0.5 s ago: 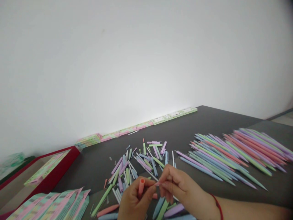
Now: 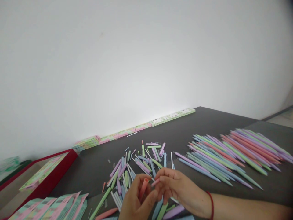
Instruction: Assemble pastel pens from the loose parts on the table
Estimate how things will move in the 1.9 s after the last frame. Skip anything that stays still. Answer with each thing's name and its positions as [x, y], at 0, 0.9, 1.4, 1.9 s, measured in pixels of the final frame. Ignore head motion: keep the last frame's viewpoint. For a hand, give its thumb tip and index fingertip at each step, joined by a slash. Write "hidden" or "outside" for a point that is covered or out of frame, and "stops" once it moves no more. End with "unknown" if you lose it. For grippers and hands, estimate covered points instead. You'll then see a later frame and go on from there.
coral pen barrel: [143, 189] [139, 190] [136, 190] [147, 195]
white ink refill: [172, 161] [169, 161] [167, 162] [152, 171]
left hand: [154, 188]/[153, 186] [142, 179]/[143, 200] [138, 177]/[138, 195] [147, 182]/[152, 199]
right hand: [159, 178]/[156, 182] [166, 163]/[160, 164] [170, 159]/[169, 161] [151, 168]/[156, 171]

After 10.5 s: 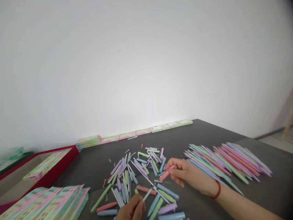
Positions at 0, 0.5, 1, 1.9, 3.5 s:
coral pen barrel: hidden hidden outside [150, 213] outside
coral tapered pen tip section: [168, 173] [164, 177] [157, 200] [157, 210] outside
right hand: [169, 172]/[169, 174] [165, 176]/[165, 177] [159, 202]/[157, 203] [159, 209]/[166, 219] outside

